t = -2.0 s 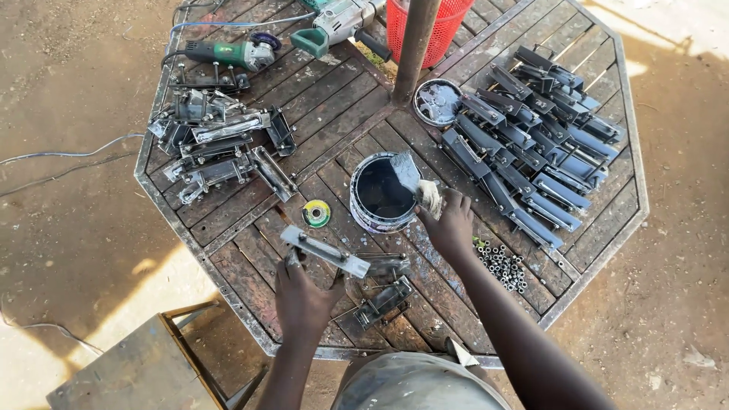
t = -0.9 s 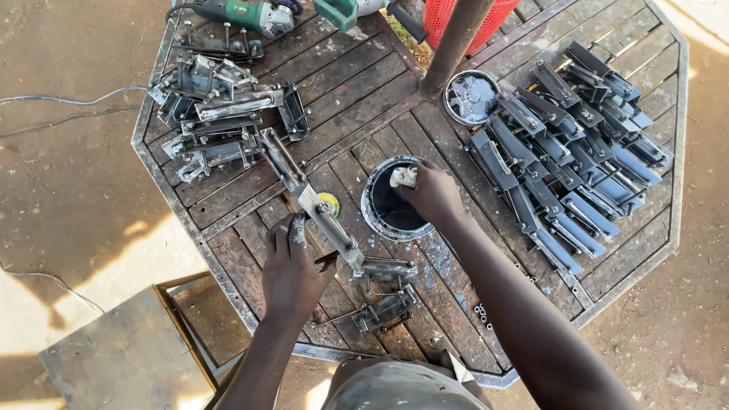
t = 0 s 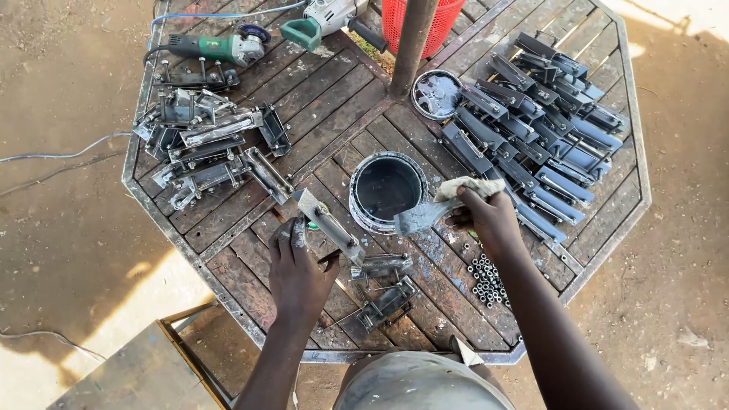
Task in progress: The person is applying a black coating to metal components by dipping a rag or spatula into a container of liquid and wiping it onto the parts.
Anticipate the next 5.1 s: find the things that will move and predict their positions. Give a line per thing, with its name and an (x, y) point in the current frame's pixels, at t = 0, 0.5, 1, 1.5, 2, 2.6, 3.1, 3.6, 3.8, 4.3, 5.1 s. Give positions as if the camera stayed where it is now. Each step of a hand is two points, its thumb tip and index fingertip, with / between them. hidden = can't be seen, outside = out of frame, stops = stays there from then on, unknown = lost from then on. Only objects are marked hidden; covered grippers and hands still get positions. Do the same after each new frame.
paintbrush with crumpled rag: (448, 205) (431, 238) (441, 249) (440, 238) (443, 245) (445, 252) (442, 252) (443, 249) (471, 246) (486, 272) (480, 254)
metal channel bracket: (330, 227) (343, 216) (343, 216) (343, 214) (347, 210) (376, 239) (387, 234) (388, 232) (392, 227) (394, 228) (404, 237)
left hand: (335, 261)/(297, 224) (354, 254)/(310, 221) (354, 244)/(312, 215) (359, 245)/(315, 213) (361, 249)/(317, 211) (387, 237)/(345, 222) (401, 228)/(355, 218) (404, 227)/(355, 219) (397, 221)/(353, 214) (399, 222)/(356, 214) (417, 238)/(374, 225)
right hand: (459, 193)/(460, 196) (453, 239)/(446, 246) (456, 248)/(452, 255) (463, 239)/(455, 247) (461, 241)/(460, 246) (449, 262)/(460, 250) (440, 266)/(449, 252) (447, 263)/(457, 247) (477, 251)/(479, 246) (486, 270)/(492, 264) (486, 255)/(481, 254)

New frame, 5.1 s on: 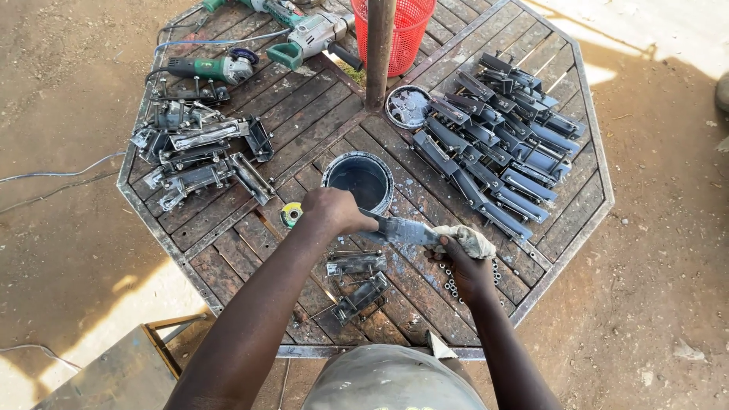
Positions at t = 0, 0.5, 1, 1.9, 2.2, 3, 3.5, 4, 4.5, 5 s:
paintbrush with crumpled rag: (437, 237) (461, 233) (450, 231) (441, 221) (460, 223) (490, 226) (480, 244) (498, 259) (353, 306) (321, 319)
metal channel bracket: (369, 224) (373, 223) (378, 221) (393, 209) (386, 210) (370, 190) (374, 204) (321, 263) (304, 334) (300, 351)
left hand: (378, 223)/(342, 215) (380, 219)/(342, 208) (391, 220)/(344, 207) (401, 212)/(357, 187) (392, 212)/(347, 189) (381, 214)/(344, 181) (379, 241)/(352, 187) (316, 264)/(329, 288) (291, 342)/(322, 349) (260, 375)/(308, 363)
right hand: (442, 237)/(439, 237) (461, 235)/(458, 233) (449, 223)/(449, 228) (443, 214)/(446, 221) (457, 222)/(457, 219) (489, 223)/(491, 226) (505, 231)/(497, 245) (482, 248)/(485, 247) (366, 303)/(357, 297) (336, 311)/(329, 311)

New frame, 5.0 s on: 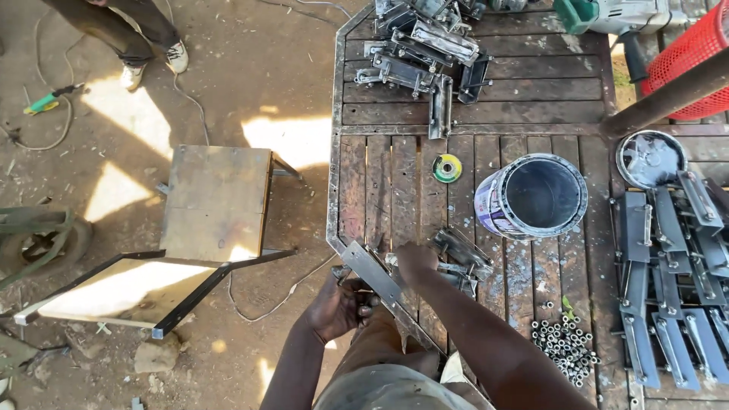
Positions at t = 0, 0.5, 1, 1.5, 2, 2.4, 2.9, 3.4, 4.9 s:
paintbrush with crumpled rag: (393, 262) (472, 234) (556, 245) (524, 244) (531, 248) (552, 262) (528, 268) (546, 274) (637, 394)
metal channel bracket: (374, 274) (396, 222) (490, 197) (491, 203) (497, 208) (508, 222) (520, 225) (526, 232) (615, 357)
L-shaped metal bolt: hidden (464, 189) (547, 198) (509, 198) (517, 201) (548, 212) hidden hidden hidden
left hand: (335, 263)/(371, 288) (374, 213)/(393, 243) (472, 176)/(478, 221) (474, 182)/(475, 226) (478, 185)/(479, 230) (491, 197)/(487, 241) (515, 207)/(503, 247) (520, 219)/(509, 255) (554, 312)/(553, 334)
right hand: (410, 267)/(404, 262) (454, 224)/(456, 214) (531, 231)/(526, 239) (514, 246)/(514, 228) (525, 251)/(526, 228) (536, 263)/(549, 235) (516, 267)/(530, 248) (529, 274)/(544, 252) (625, 371)/(628, 361)

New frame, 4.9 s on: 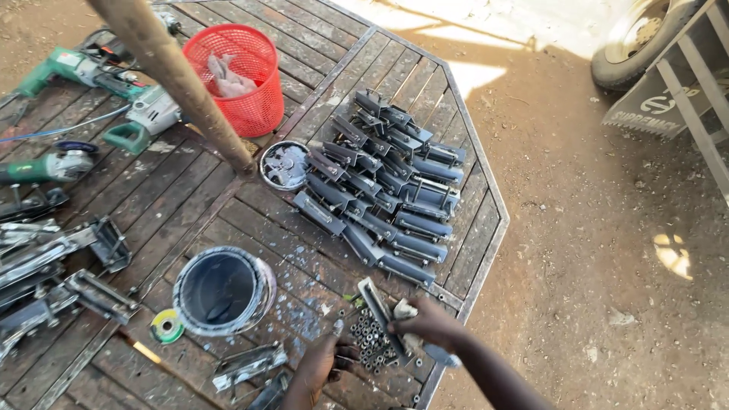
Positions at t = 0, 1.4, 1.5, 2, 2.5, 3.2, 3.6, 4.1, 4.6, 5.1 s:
paintbrush with crumpled rag: (415, 327) (385, 298) (352, 338) (315, 339) (309, 366) (309, 385) (280, 390) (278, 353) (259, 363) (276, 389)
metal channel bracket: (249, 367) (249, 367) (249, 367) (238, 375) (257, 370) (258, 368) (243, 370) (224, 375) (252, 372) (246, 391)
left hand: (337, 333)/(355, 345) (326, 350)/(305, 348) (312, 360)/(307, 364) (254, 387)/(253, 379) (260, 369)/(257, 372) (253, 364)/(258, 361) (250, 368)/(253, 368) (220, 371)/(228, 365) (255, 358)/(260, 357) (251, 374)/(256, 370)
right hand: (388, 330)/(399, 305) (375, 272)/(369, 291) (341, 312)/(341, 329) (302, 304)/(304, 321) (284, 349)/(292, 359) (279, 387)/(296, 376) (253, 393)/(267, 373) (263, 373)/(275, 351) (246, 384)/(265, 359) outside/(260, 366)

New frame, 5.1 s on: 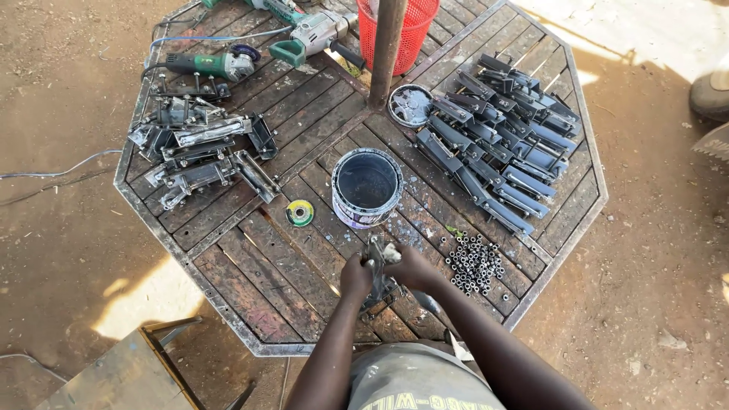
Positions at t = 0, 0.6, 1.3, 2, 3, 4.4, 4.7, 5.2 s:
paintbrush with crumpled rag: (403, 270) (419, 274) (421, 247) (422, 251) (436, 255) (361, 175) (365, 171) (398, 167)
metal channel bracket: (376, 266) (381, 255) (362, 273) (388, 257) (393, 244) (302, 250) (300, 246) (305, 231)
L-shaped metal bolt: hidden hidden (404, 223) hidden hidden (374, 246) stops
left hand: (371, 261)/(372, 262) (370, 257)/(372, 255) (354, 263)/(352, 260) (386, 238)/(395, 246) (374, 246)/(378, 263) (288, 260)/(297, 266) (287, 258)/(297, 261) (282, 247)/(289, 248)
right hand: (376, 275)/(386, 252) (407, 272)/(404, 268) (412, 261)/(411, 243) (416, 231)/(417, 232) (427, 223)/(427, 242) (365, 181)/(372, 179) (364, 179)/(375, 179) (394, 155)/(401, 160)

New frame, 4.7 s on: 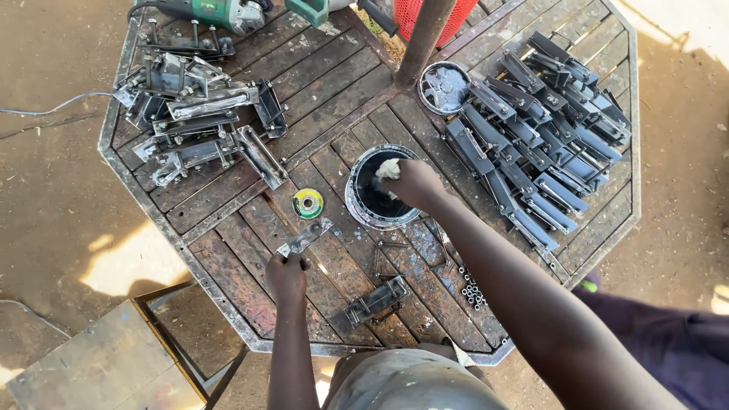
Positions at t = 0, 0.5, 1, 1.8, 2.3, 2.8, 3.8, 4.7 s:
paintbrush with crumpled rag: (387, 172) (428, 174) (446, 169) (450, 182) (486, 164) (508, 158) (509, 172) (516, 177)
metal channel bracket: (305, 238) (315, 231) (343, 221) (383, 217) (402, 208) (400, 207) (426, 223) (463, 219)
left hand: (292, 256)/(302, 259) (288, 252)/(296, 253) (314, 243)/(325, 244) (367, 239)/(381, 235) (368, 248)/(378, 238) (370, 241)/(377, 230) (399, 242)/(411, 240) (430, 239)/(430, 224)
right hand: (386, 182)/(398, 181) (425, 161)/(431, 165) (450, 164)/(449, 167) (453, 172)/(452, 166) (487, 161)/(484, 157) (511, 153)/(505, 149) (508, 177)/(504, 161) (533, 165)/(522, 164)

